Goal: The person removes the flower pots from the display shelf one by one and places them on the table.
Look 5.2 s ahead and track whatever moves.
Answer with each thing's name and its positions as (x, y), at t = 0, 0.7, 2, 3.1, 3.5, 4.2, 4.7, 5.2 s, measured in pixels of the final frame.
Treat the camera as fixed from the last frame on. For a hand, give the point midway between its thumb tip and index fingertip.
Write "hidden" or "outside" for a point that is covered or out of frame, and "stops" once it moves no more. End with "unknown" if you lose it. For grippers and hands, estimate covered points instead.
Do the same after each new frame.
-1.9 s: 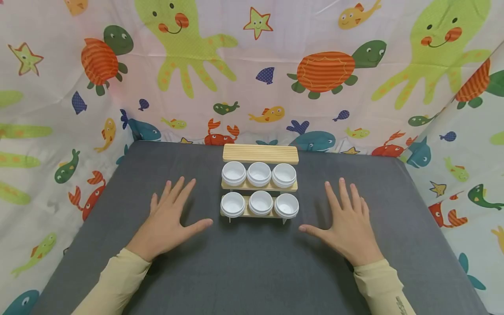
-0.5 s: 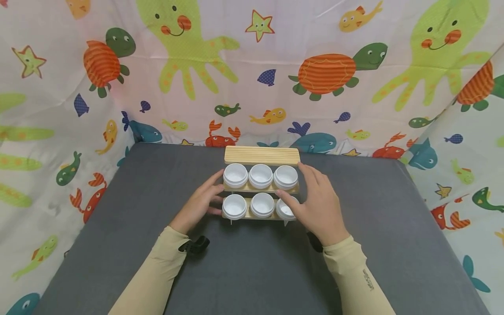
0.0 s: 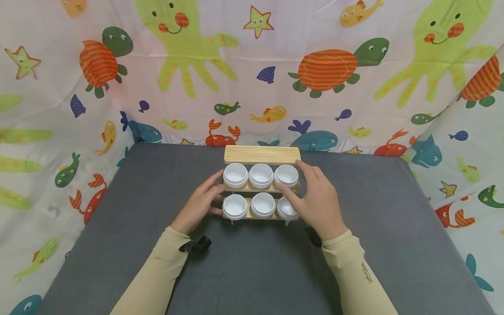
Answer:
small white flower pot: (287, 177) (286, 176) (302, 176) (317, 184) (316, 188) stops
right hand: (288, 174) (286, 175) (302, 176) (317, 184) (317, 187) (315, 188) (315, 188) (319, 180)

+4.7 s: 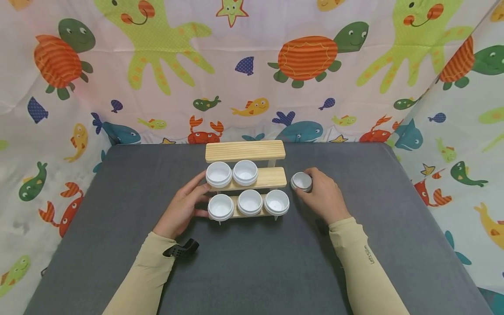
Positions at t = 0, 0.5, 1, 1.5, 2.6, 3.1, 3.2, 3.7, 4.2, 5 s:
small white flower pot: (245, 173) (245, 173) (245, 173) (245, 173) (247, 171) (271, 165) (277, 166) (309, 168) (323, 172) (326, 176)
right hand: (303, 181) (305, 173) (284, 163) (245, 172) (246, 168) (270, 163) (276, 164) (310, 166) (324, 171) (326, 173)

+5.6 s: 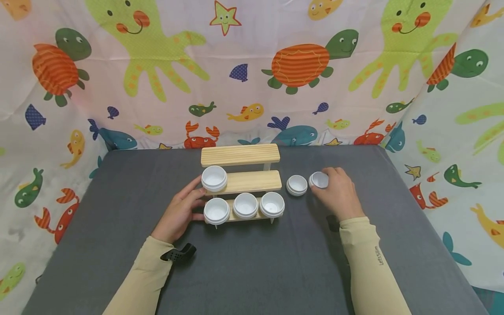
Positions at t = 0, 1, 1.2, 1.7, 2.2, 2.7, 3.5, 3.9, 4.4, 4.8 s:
right hand: (320, 179) (318, 182) (319, 182) (318, 182) (317, 182) (316, 175) (228, 178) (208, 178) (205, 180) (204, 181)

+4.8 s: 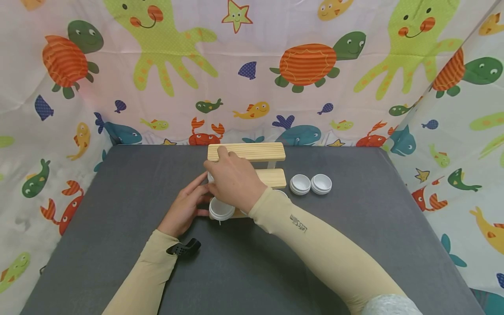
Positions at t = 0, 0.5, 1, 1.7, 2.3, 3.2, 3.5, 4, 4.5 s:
small white flower pot: (214, 176) (214, 176) (227, 178) (279, 169) (319, 170) (345, 177) (345, 181) stops
right hand: (211, 177) (212, 178) (226, 179) (277, 170) (315, 168) (339, 174) (340, 178) stops

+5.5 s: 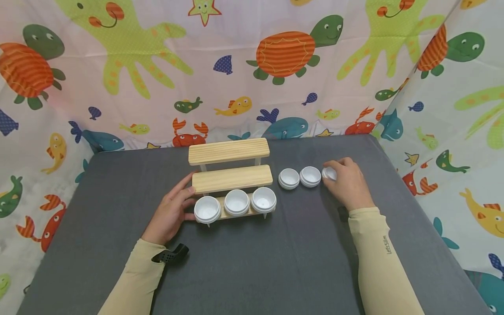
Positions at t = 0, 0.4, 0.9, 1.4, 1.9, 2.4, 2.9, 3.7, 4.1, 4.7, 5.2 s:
small white flower pot: (264, 199) (264, 199) (264, 199) (264, 199) (264, 199) (264, 199) (264, 199) (263, 200) (275, 200) (292, 201) (293, 203)
right hand: (326, 173) (325, 172) (325, 172) (325, 171) (306, 165) (265, 193) (256, 202) (257, 201) (269, 200) (286, 200) (288, 201)

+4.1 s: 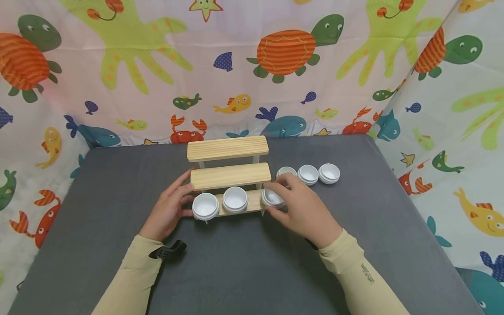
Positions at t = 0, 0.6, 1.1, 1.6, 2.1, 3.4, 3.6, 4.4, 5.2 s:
small white flower pot: (273, 198) (290, 199) stops
right hand: (268, 197) (284, 198) (286, 199) (287, 201) (287, 202) (284, 195) (272, 190) (229, 198) (228, 200)

